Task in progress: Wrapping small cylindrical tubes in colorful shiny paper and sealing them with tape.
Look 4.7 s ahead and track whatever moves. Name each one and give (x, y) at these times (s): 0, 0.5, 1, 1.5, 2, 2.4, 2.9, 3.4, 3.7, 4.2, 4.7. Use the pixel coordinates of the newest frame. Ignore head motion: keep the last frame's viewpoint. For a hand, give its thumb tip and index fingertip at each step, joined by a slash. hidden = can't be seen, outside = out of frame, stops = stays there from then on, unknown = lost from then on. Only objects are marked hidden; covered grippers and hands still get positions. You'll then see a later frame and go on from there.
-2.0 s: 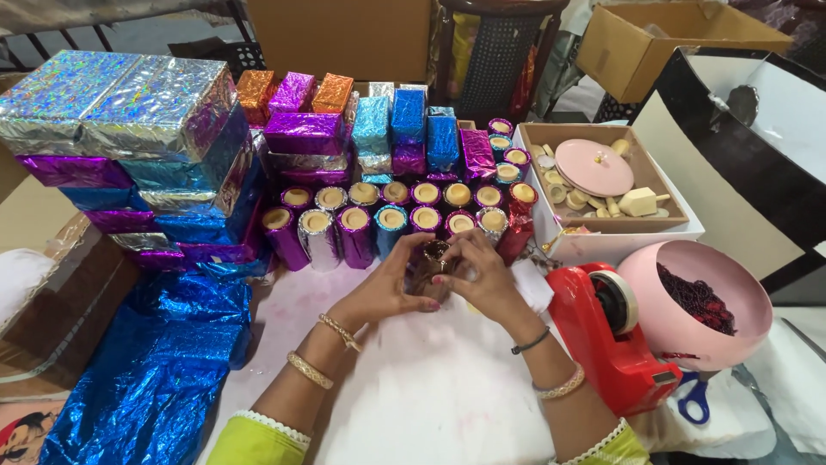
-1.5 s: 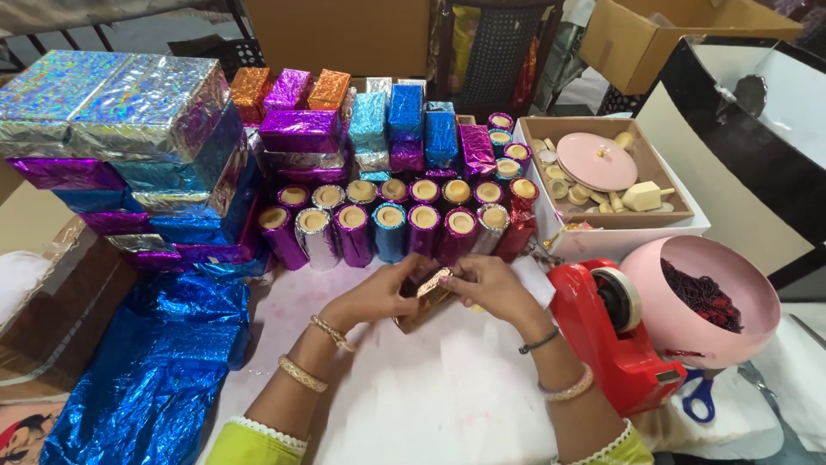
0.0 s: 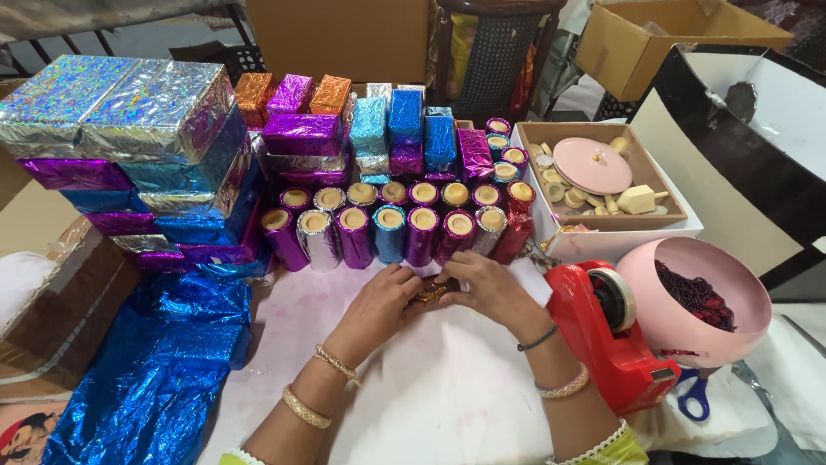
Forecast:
brown foil-wrapped tube: (429, 294) (428, 293) (430, 295) (430, 292) (431, 292) (434, 293) (433, 295) (438, 291) (432, 278) stops
round wooden cap: hidden (474, 302) (474, 302) (474, 302) (474, 302) (474, 302) (474, 302) (474, 302) (474, 302) (474, 302) (454, 261)
left hand: (417, 308)/(415, 293) (418, 308)/(417, 297) (419, 310)/(418, 296) (422, 309)/(418, 295) (422, 308)/(420, 293) (423, 310)/(419, 294) (427, 311)/(418, 299) (423, 314)/(420, 299) (425, 288)/(415, 263) (424, 293)/(425, 269) (423, 292)/(424, 268)
right hand: (443, 302)/(443, 279) (442, 292)/(455, 281) (467, 282)/(477, 278) (698, 361)/(694, 352) (652, 355)/(657, 350) (654, 358)/(660, 352) (497, 319)/(498, 296) (455, 295)/(458, 265) (450, 277)/(433, 270) (469, 292)/(469, 269) (446, 275)/(456, 248)

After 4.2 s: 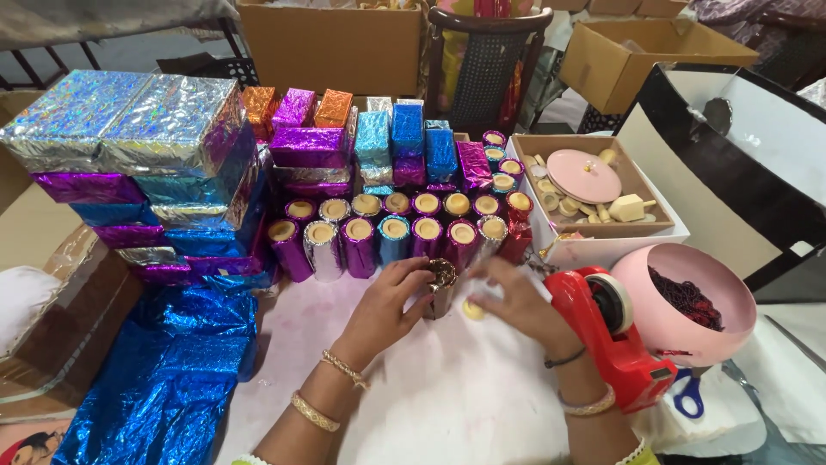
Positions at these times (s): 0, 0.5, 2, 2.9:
brown foil-wrapped tube: (439, 289) (434, 288) (435, 286) (286, 257)
round wooden cap: (474, 309) (459, 268) (439, 273) (286, 243)
left hand: (429, 300)/(430, 277) (428, 300)/(429, 276) (444, 304)/(424, 256) (307, 259)/(280, 224)
right hand: (471, 299)/(470, 276) (451, 282)/(461, 256) (465, 242)/(464, 237) (419, 281)/(418, 276)

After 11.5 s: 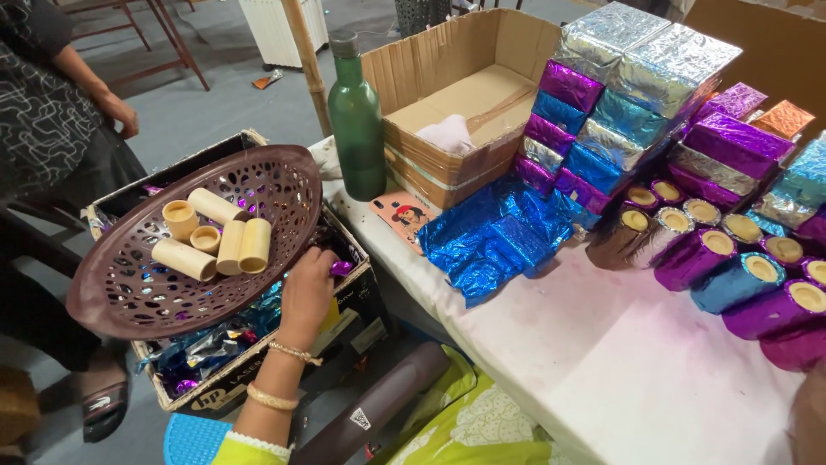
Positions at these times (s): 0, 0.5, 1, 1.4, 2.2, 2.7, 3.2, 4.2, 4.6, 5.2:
red and silver foil sheet: hidden hidden (332, 267) (332, 267) (324, 273) (320, 266) (378, 240) (651, 362) (662, 387) (691, 404)
purple foil scrap: (339, 267) (323, 269) (346, 299) (335, 298) (333, 305) (355, 294) (343, 280) (313, 276) hidden hidden
left hand: (326, 275)/(332, 261) (306, 283)/(317, 258) (330, 294)/(335, 283) (345, 315)/(346, 305) (343, 316)/(321, 309) (344, 309)/(341, 301) (344, 298)/(333, 282) unknown

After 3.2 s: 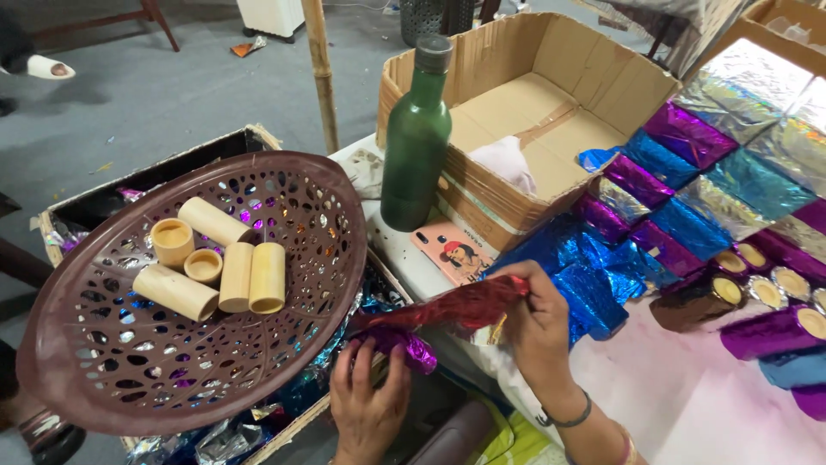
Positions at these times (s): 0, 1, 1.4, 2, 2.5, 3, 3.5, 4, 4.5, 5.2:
red and silver foil sheet: (458, 307) (732, 448) outside outside outside outside outside outside (738, 463) outside
purple foil scrap: (407, 349) (402, 330) stops
right hand: (508, 293)/(496, 283) (815, 420)/(820, 400) (808, 433)/(811, 413) outside outside/(807, 456) outside/(787, 457) outside outside (816, 451)/outside outside

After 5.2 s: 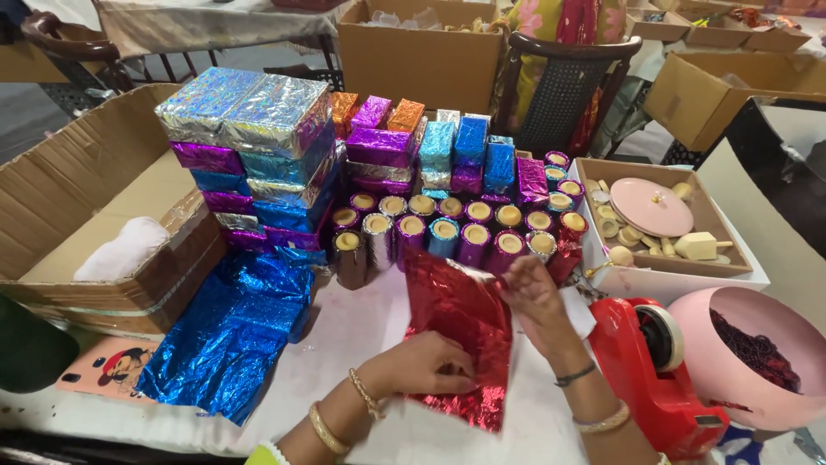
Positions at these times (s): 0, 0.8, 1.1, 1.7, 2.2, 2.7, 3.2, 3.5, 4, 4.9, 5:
red and silver foil sheet: (460, 333) (452, 357) (447, 361) (467, 329) (464, 352) (446, 357) (442, 357) (448, 369) (452, 360) stops
bare wooden tube: hidden hidden hidden outside outside outside (49, 347) (440, 330) (489, 317) (468, 344) (467, 347)
white cloth: (576, 311) (576, 311) (576, 311) (576, 311) (576, 311) (576, 311) (576, 311) (576, 311) (552, 283) (481, 280) (484, 284)
left hand: (468, 387)/(468, 382) (421, 323)/(427, 293) (425, 376)/(420, 322) (230, 355)/(240, 341) outside (84, 403)/(70, 373) (137, 392)/(111, 346) (421, 345)/(413, 299) (485, 310)/(491, 282) (489, 319)/(487, 268) (490, 324)/(492, 273)
right hand: (506, 293)/(515, 272) (504, 410)/(470, 384) (508, 367)/(484, 373) (492, 366)/(458, 333) (486, 386)/(456, 336) (471, 386)/(446, 339) (475, 383)/(447, 342) (484, 381)/(459, 340) (522, 311)/(524, 293) (476, 289)/(472, 293) (478, 290)/(475, 295)

